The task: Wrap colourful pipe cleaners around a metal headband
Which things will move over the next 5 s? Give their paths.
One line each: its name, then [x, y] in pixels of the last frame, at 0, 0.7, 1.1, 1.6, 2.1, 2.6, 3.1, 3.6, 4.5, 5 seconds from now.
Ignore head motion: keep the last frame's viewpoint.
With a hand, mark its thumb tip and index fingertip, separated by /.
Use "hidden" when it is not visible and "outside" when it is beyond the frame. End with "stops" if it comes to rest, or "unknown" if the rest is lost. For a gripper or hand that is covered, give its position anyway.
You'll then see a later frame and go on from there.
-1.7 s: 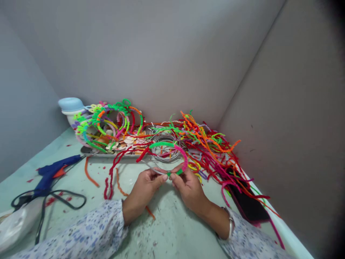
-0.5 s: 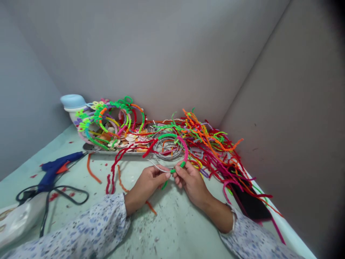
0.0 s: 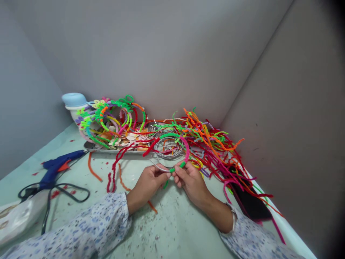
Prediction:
metal headband wrapped in red, green and pink pipe cleaners: [170, 147] [169, 149] [168, 150] [165, 153] [161, 162] [160, 168] [172, 150] [172, 148] [171, 152] [169, 153]
left hand: [172, 175]/[171, 175] [171, 170]/[168, 180] [169, 170]/[164, 181] [168, 172]/[163, 181] [169, 171]/[160, 178] [167, 172]/[157, 178] [170, 174]/[170, 171] [170, 174]/[169, 171] [172, 174]/[167, 173] [171, 173]/[168, 175]
right hand: [176, 166]/[176, 167] [174, 167]/[176, 168] [174, 169]/[174, 169] [173, 171]/[172, 172] [172, 173]/[170, 174] [173, 174]/[170, 173] [176, 165]/[176, 167] [175, 166]/[175, 168] [175, 168]/[175, 169] [173, 169]/[173, 170]

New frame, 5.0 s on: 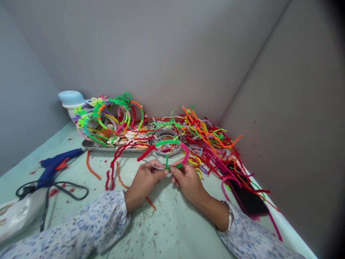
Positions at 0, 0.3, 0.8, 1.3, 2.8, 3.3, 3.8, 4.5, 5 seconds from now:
metal headband wrapped in red, green and pink pipe cleaners: [168, 150] [166, 181] [166, 173] [162, 164] [162, 162] [162, 159] [166, 167] [164, 162] [165, 166]
left hand: [169, 170]/[167, 172] [167, 169]/[164, 171] [169, 170]/[165, 173] [166, 168]/[159, 178] [164, 166]/[160, 175] [165, 166]/[159, 175] [167, 168]/[163, 176] stops

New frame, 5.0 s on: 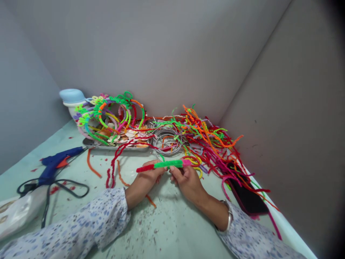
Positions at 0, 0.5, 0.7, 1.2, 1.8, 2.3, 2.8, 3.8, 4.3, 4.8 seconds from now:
metal headband wrapped in red, green and pink pipe cleaners: [165, 165] [163, 163] [163, 160] [166, 158] [162, 159] [166, 159] [167, 156] [166, 161] [168, 166] [168, 167]
left hand: [167, 167]/[163, 176] [165, 165]/[158, 177] [166, 166]/[160, 175] [166, 164]/[161, 174] [166, 165]/[160, 174] [168, 168]/[165, 174] [167, 169]/[166, 174] [169, 168]/[167, 174] [168, 169]/[168, 167] [167, 167]/[168, 166]

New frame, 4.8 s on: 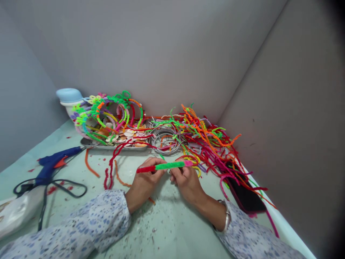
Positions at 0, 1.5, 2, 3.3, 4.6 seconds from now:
metal headband wrapped in red, green and pink pipe cleaners: [166, 166] [165, 172] [164, 173] [164, 159] [164, 158]
left hand: [165, 167]/[166, 165] [167, 168]/[168, 167] [167, 169]/[167, 170] [166, 166]/[163, 176] [166, 167]/[163, 176]

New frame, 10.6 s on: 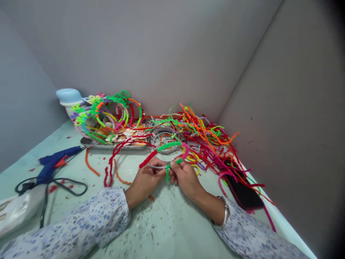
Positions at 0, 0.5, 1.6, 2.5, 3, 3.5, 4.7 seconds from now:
metal headband wrapped in red, green and pink pipe cleaners: [167, 153] [166, 152] [164, 154] [162, 164] [164, 160] [159, 163] [162, 158]
left hand: [168, 169]/[167, 171] [167, 169]/[167, 170] [167, 168]/[164, 170] [168, 167]/[160, 174] [169, 165]/[166, 170] [163, 164]/[159, 176] [165, 163]/[160, 172]

